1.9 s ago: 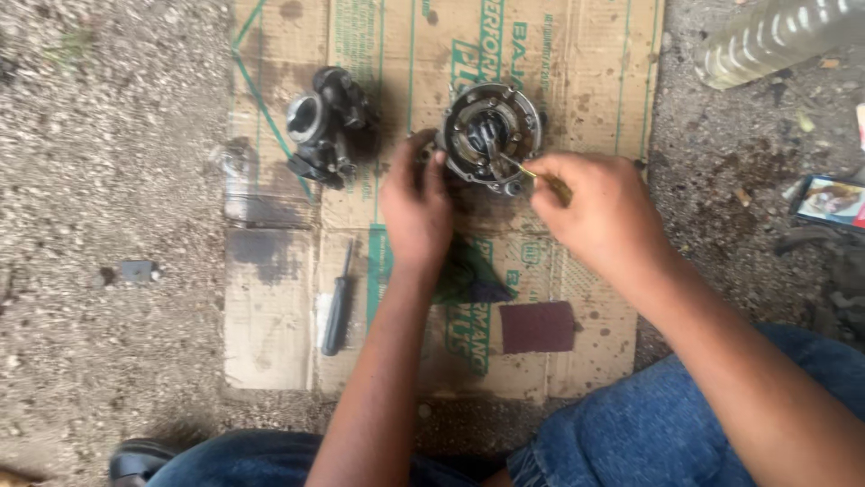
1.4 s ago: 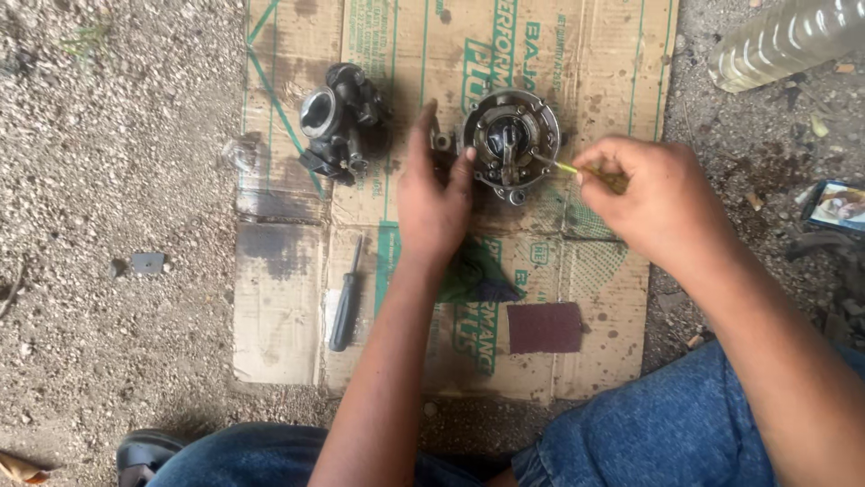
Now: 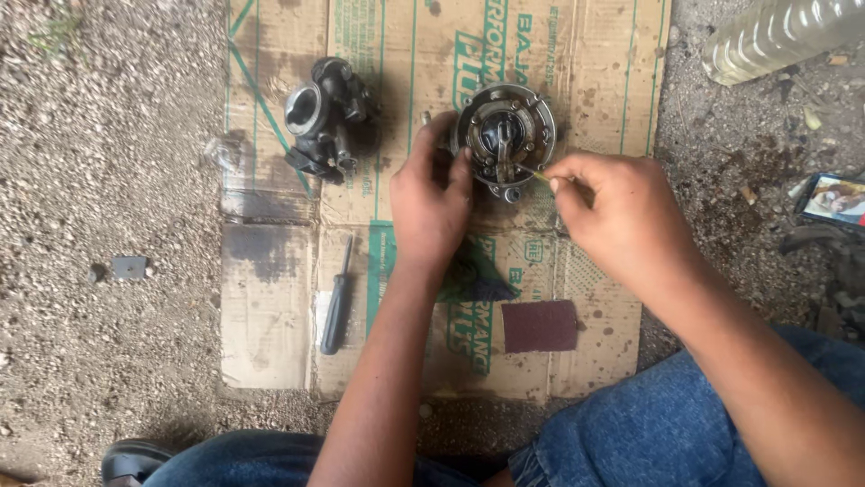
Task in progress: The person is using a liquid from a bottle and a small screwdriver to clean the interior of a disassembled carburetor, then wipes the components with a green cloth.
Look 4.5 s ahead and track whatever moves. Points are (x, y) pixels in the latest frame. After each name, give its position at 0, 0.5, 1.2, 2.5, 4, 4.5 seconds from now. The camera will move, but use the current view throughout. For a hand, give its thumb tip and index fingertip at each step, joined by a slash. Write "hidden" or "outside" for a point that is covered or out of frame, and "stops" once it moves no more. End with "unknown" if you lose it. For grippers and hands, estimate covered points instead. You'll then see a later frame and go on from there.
round metal housing: (506, 137) (507, 138) (502, 134) (498, 132) (504, 164) (504, 166)
small yellow screwdriver: (545, 177) (551, 171) (553, 162) (544, 172) (592, 154) (591, 162)
left hand: (465, 152)/(452, 111) (467, 156)/(452, 114) (463, 155)/(445, 117) (463, 154)/(435, 105) (460, 165)/(452, 137) (466, 161)/(449, 126)
right hand: (564, 180)/(548, 181) (563, 176)/(552, 176) (564, 173)/(553, 177) (560, 177)/(554, 181) (605, 159)/(594, 155) (604, 165)/(597, 160)

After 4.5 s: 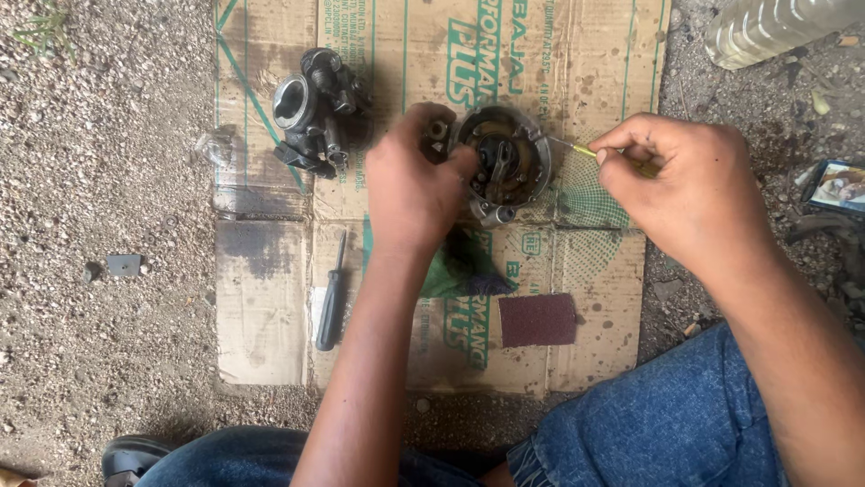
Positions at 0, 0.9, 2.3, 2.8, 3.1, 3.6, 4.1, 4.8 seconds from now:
small yellow screwdriver: (592, 154) (589, 171) (563, 172) (564, 174) (562, 158) (570, 155) (565, 165) (540, 150)
left hand: (463, 155)/(445, 119) (461, 150)/(453, 114) (456, 145)/(447, 98) stops
right hand: (606, 157)/(598, 151) (595, 178)/(591, 179) (574, 174)/(567, 179) (580, 172)/(576, 182) (576, 174)/(570, 177) (579, 165)/(573, 171) (574, 174)/(573, 184) (548, 155)/(546, 156)

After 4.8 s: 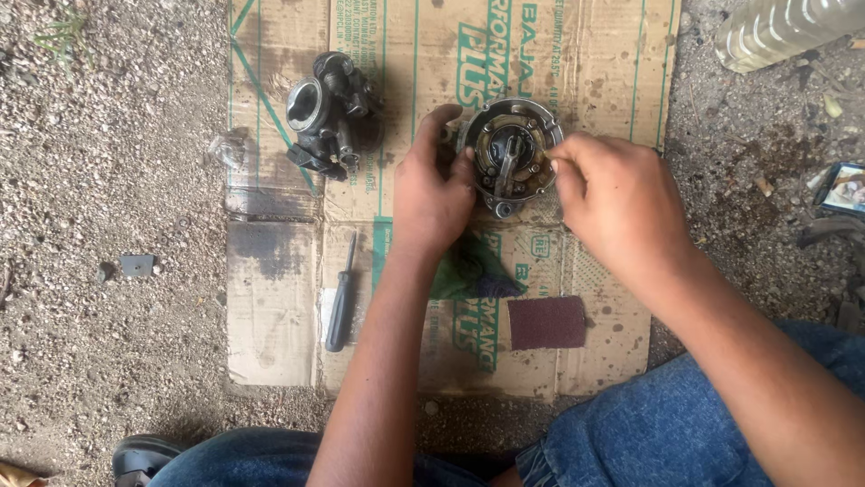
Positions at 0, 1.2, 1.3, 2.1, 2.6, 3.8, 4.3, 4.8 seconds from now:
round metal housing: (512, 152) (503, 156) (502, 157) (533, 211) (535, 205) (528, 185) (527, 171) (513, 166)
small yellow screwdriver: (550, 157) (534, 147) (531, 148) (562, 184) (558, 186) (553, 208) (541, 198) (544, 194)
left hand: (465, 154)/(455, 111) (458, 155)/(456, 121) (460, 154)/(456, 119) (500, 177)/(494, 100) (494, 173)/(484, 116) (480, 165)/(450, 128) (476, 165)/(438, 114) (465, 165)/(424, 120)
right hand: (557, 162)/(556, 163) (536, 153)/(540, 154) (538, 157)/(541, 154) (584, 186)/(577, 194) (582, 182)/(576, 194) (582, 231)/(569, 223) (554, 203)/(554, 210) (552, 193)/(565, 188)

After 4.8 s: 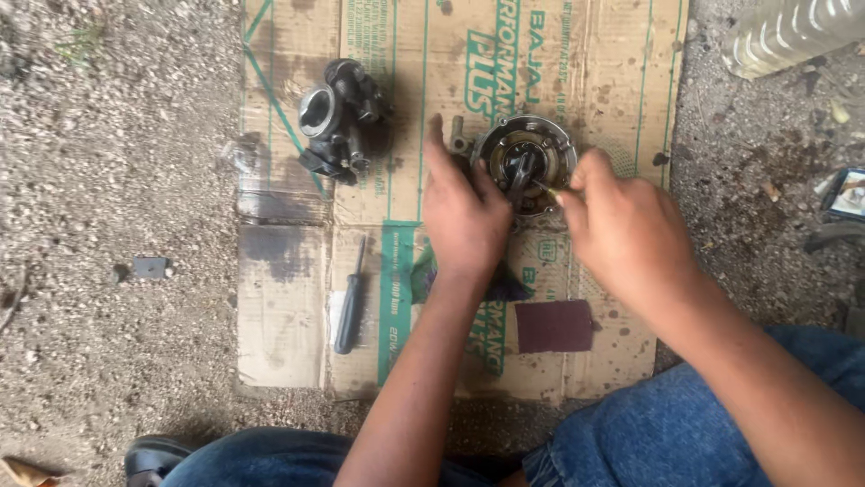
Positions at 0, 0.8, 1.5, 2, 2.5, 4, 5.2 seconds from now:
small yellow screwdriver: (556, 193) (569, 142) (563, 163) (554, 165) (554, 157) (553, 164) (553, 146)
left hand: (475, 163)/(435, 117) (473, 167)/(435, 120) (478, 156)/(444, 112) (477, 157)/(454, 112) (476, 157)/(455, 110) (474, 156)/(445, 109) (474, 152)/(445, 108)
right hand: (564, 193)/(577, 188) (573, 141)/(593, 147) (560, 164)/(580, 181) (557, 165)/(576, 177) (565, 156)/(573, 162) (568, 169)/(575, 173) (553, 155)/(569, 150)

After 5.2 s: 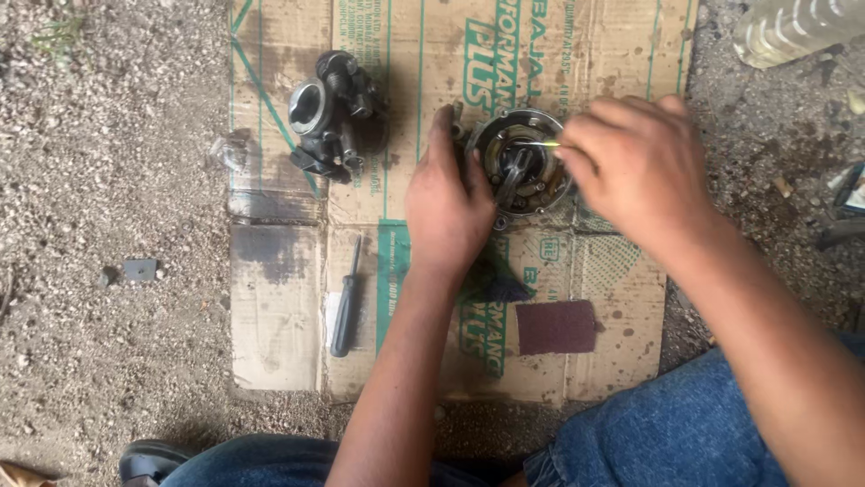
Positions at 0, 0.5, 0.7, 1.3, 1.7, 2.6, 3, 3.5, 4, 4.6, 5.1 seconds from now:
round metal housing: (522, 164) (528, 172) (539, 192) (543, 194) (539, 193) (533, 191) (533, 191) (533, 191) (535, 189) (534, 182) (535, 179)
small yellow screwdriver: (553, 145) (545, 157) (555, 177) (589, 147) (591, 128) (608, 107) (610, 105) (614, 125) (551, 162) (553, 171) (576, 188)
left hand: (471, 152)/(442, 106) (481, 156)/(459, 105) (490, 166)/(483, 107) (495, 168)/(485, 107) (516, 158)/(512, 103) (214, 96)/(147, 68) (282, 115)/(268, 94) (497, 173)/(497, 107) (547, 257)/(484, 96) (546, 239)/(473, 100) (548, 240)/(473, 99)
right hand: (553, 154)/(570, 148) (558, 162)/(558, 159) (569, 181)/(575, 185) (595, 155)/(597, 154) (590, 135)/(599, 129) (600, 119)/(607, 103) (604, 115)/(612, 103) (596, 137)/(600, 125) (566, 172)/(560, 160) (567, 174)/(563, 166) (585, 193)/(583, 192)

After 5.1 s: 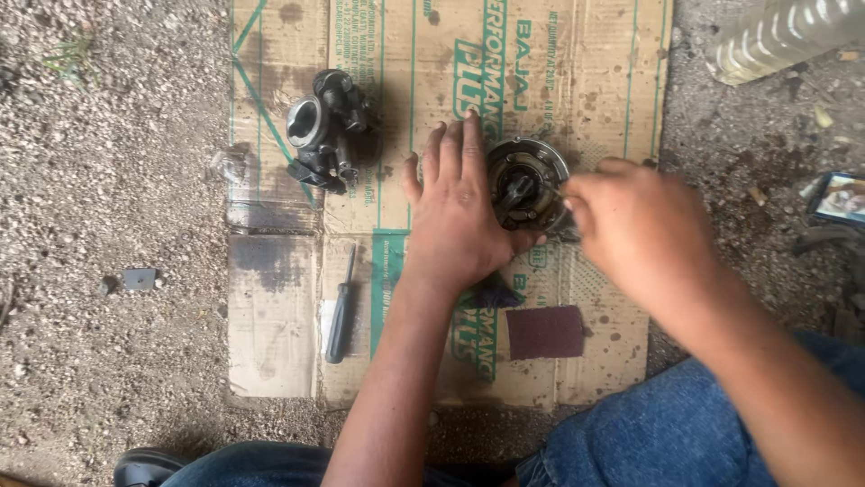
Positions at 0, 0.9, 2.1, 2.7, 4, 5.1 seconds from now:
round metal housing: (523, 187) (517, 175) (500, 176) (483, 213) (497, 190) (498, 158)
small yellow screwdriver: (562, 195) (547, 176) (528, 159) (512, 194) (518, 175) (614, 114)
left hand: (537, 245)/(463, 112) (552, 201)/(437, 151) (451, 172)/(459, 152) (435, 216)/(429, 202) (461, 187)/(456, 173) (460, 153)/(444, 161)
right hand: (571, 200)/(569, 198) (556, 203)/(562, 179) (542, 166)/(539, 165) (520, 202)/(532, 190) (511, 186)/(536, 186) (617, 105)/(635, 128)

